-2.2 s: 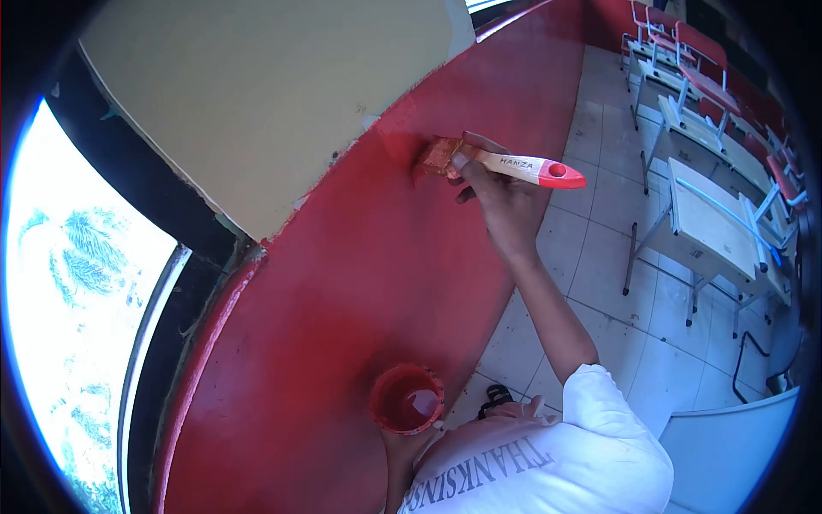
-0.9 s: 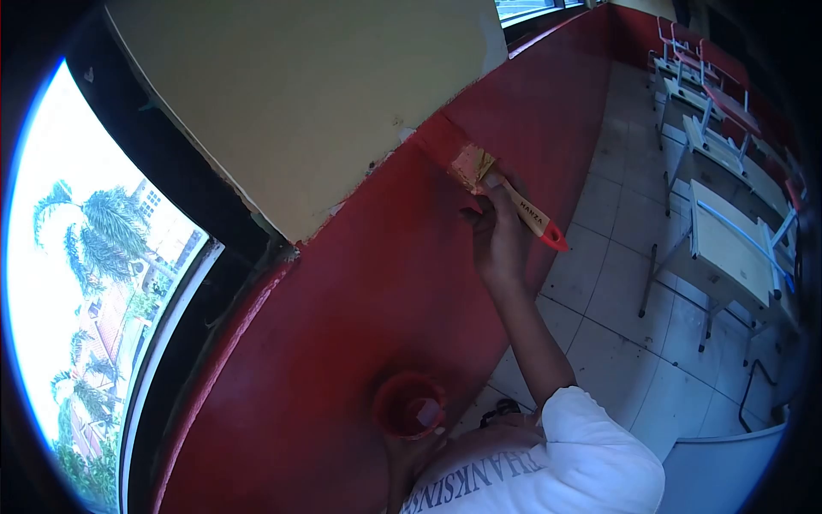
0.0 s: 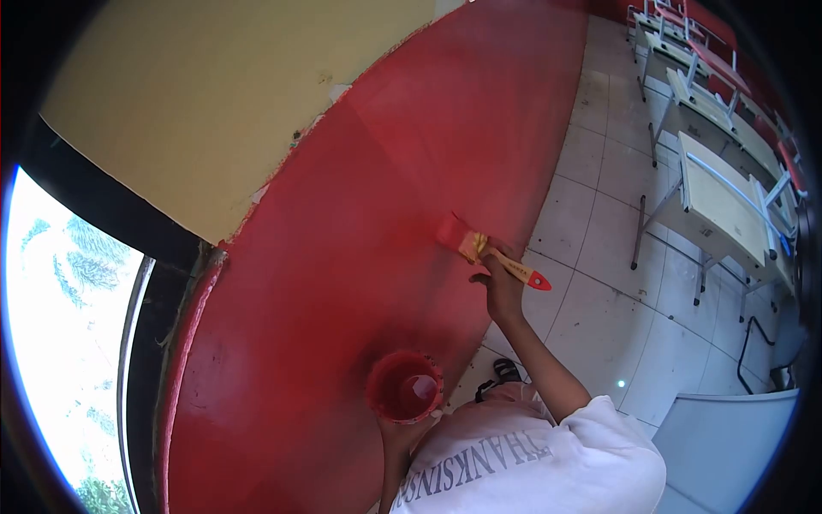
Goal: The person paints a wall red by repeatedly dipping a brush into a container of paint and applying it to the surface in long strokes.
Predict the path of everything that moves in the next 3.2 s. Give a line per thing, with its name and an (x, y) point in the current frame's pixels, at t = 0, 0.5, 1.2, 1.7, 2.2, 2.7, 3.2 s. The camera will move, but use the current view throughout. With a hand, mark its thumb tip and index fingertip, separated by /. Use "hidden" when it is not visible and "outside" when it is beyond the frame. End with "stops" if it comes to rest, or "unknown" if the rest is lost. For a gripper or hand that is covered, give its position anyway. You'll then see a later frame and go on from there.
wooden paintbrush with red tip: (488, 252) (493, 106) (486, 199) (509, 255) (491, 133) (462, 131) (453, 139)
right hand: (489, 253)/(490, 240) (498, 100)/(499, 81) (484, 198)/(484, 183) (508, 255)/(508, 244) (500, 132)/(498, 113) (460, 131)/(464, 112) (449, 137)/(452, 116)

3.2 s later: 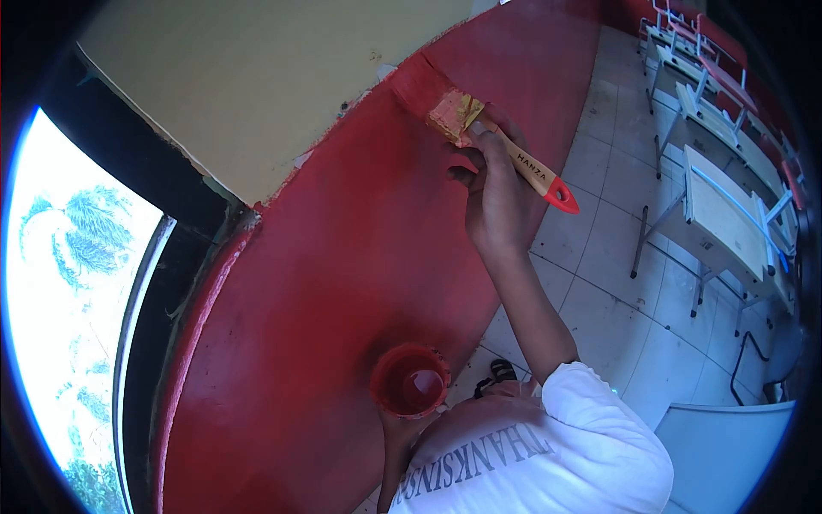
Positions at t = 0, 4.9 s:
wooden paintbrush with red tip: (480, 131) (494, 262)
right hand: (479, 128)/(479, 110) (491, 261)/(494, 250)

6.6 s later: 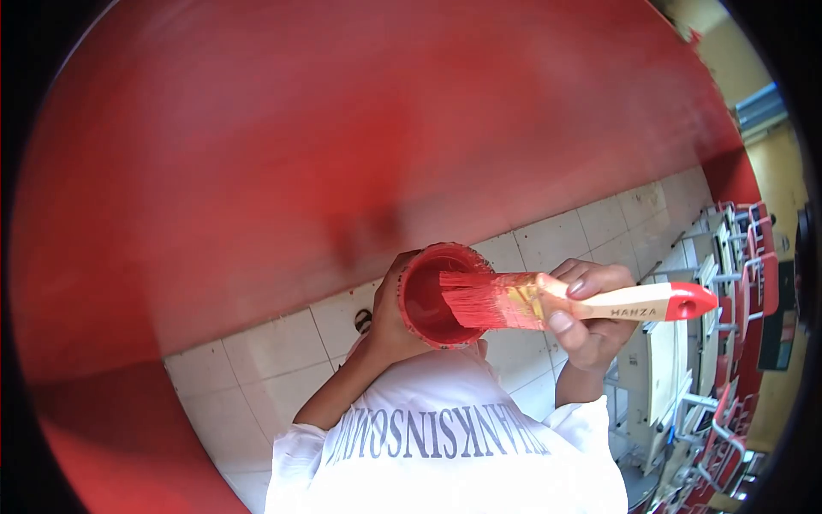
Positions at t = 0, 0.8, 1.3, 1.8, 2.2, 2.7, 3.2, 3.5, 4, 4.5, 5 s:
wooden paintbrush with red tip: (565, 301) (407, 321) (414, 321) (482, 274) (557, 275) (679, 191) (681, 145) (679, 136) (679, 134) (675, 139) (632, 165)
red paint container: (444, 296) (390, 320) (390, 322) (418, 304) (474, 281) (478, 261) (467, 267) (466, 264) (464, 263) (465, 264) (452, 278)
left hand: (466, 341)/(435, 256) (413, 354)/(375, 280) (413, 359)/(378, 283) (441, 345)/(404, 264) (496, 327)/(470, 247) (500, 295)/(482, 238) (494, 300)/(470, 239) (491, 290)/(473, 237) (491, 295)/(467, 236) (492, 302)/(462, 236) (473, 318)/(451, 245)
right hand: (548, 313)/(572, 285) (385, 334)/(378, 314) (392, 339)/(386, 323) (500, 270)/(499, 248) (579, 280)/(570, 256) (684, 219)/(687, 196) (683, 167)/(687, 154) (681, 159)/(685, 147) (682, 150)/(682, 139) (681, 156)/(677, 143) (633, 174)/(638, 161)

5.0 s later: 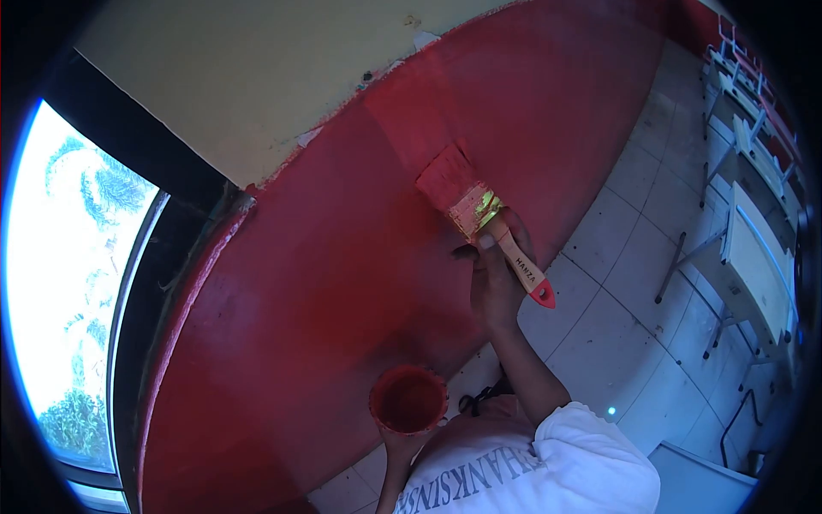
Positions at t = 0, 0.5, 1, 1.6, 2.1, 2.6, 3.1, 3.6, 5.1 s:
wooden paintbrush with red tip: (484, 221) (495, 254) (496, 266) (515, 299) (517, 289) (512, 271) (513, 264) (513, 235) (531, 167)
red paint container: (408, 400) (417, 404) (403, 399) (414, 410) (410, 407) (406, 401) (401, 400) (401, 390) (410, 374)
left hand: (445, 419)/(396, 378) (446, 417)/(418, 383) (442, 424)/(408, 379) (453, 429)/(416, 383) (445, 430)/(413, 388) (438, 426)/(393, 381) (431, 422)/(400, 382) (427, 408)/(398, 374) (397, 380)/(403, 349)
right hand: (484, 236)/(496, 203) (492, 263)/(498, 239) (493, 274)/(497, 257) (511, 302)/(516, 289) (508, 291)/(516, 277) (499, 275)/(506, 255) (494, 263)/(505, 239) (485, 235)/(502, 203) (540, 180)/(553, 139)

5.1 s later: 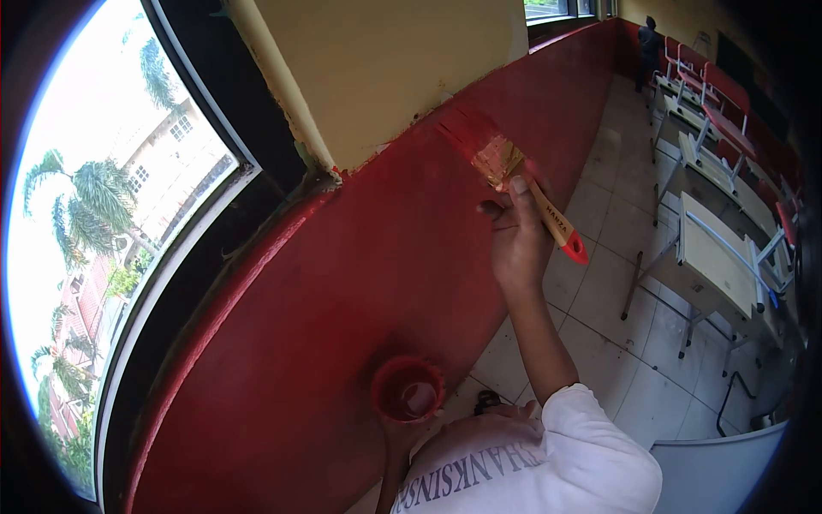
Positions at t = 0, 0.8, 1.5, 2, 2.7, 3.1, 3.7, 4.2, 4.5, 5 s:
wooden paintbrush with red tip: (514, 175) (486, 214) (487, 296) (527, 248) (503, 170) (502, 215) (498, 300) (527, 223) (496, 183) (482, 195)
left hand: (398, 396)/(398, 370) (410, 395)/(410, 360) (445, 401)/(409, 366) (442, 408)/(397, 369) (432, 395)/(404, 369) (427, 392)/(399, 368) (441, 400)/(409, 364) (426, 400)/(401, 369) (409, 393)/(404, 367) (441, 409)/(410, 368)
right hand: (521, 179)/(525, 158) (488, 217)/(490, 198) (486, 296)/(487, 284) (529, 254)/(530, 237) (506, 170)/(507, 153) (501, 219)/(505, 201) (498, 303)/(499, 293) (533, 229)/(536, 208) (506, 192)/(509, 166) (482, 202)/(486, 182)

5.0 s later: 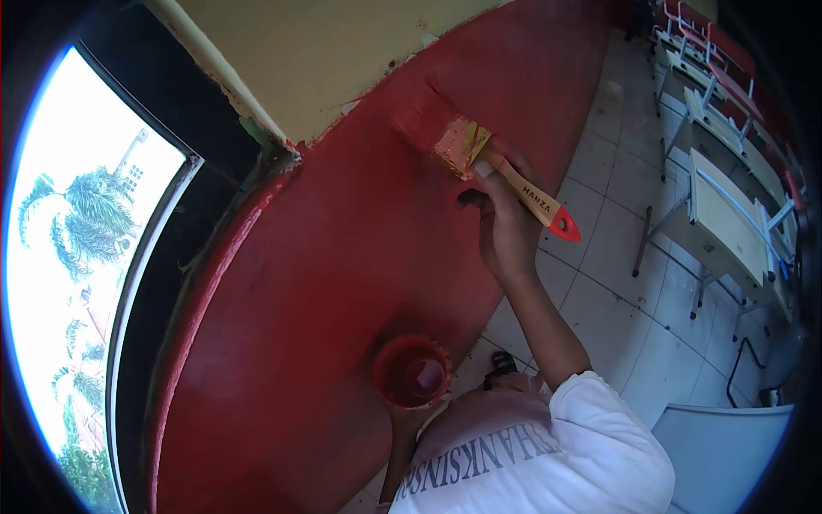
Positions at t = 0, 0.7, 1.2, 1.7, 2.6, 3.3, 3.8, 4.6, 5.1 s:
wooden paintbrush with red tip: (483, 155) (491, 240) (497, 252) (538, 230) (506, 220) (541, 316) (554, 291) outside outside
red paint container: (412, 373) (413, 380) (409, 360) (410, 378) (412, 376) (458, 348) (454, 396) outside outside
left hand: (452, 395)/(415, 352) (444, 388)/(422, 358) (457, 383)/(423, 338) (448, 399)/(415, 361) (451, 396)/(416, 356) (502, 368)/(464, 327) (495, 420)/(459, 375) outside/(369, 502) outside/(372, 505)
right hand: (484, 165)/(487, 139) (490, 246)/(491, 228) (495, 256)/(495, 244) (540, 234)/(541, 220) (506, 222)/(507, 207) (541, 316)/(540, 306) (563, 295)/(555, 277) outside outside

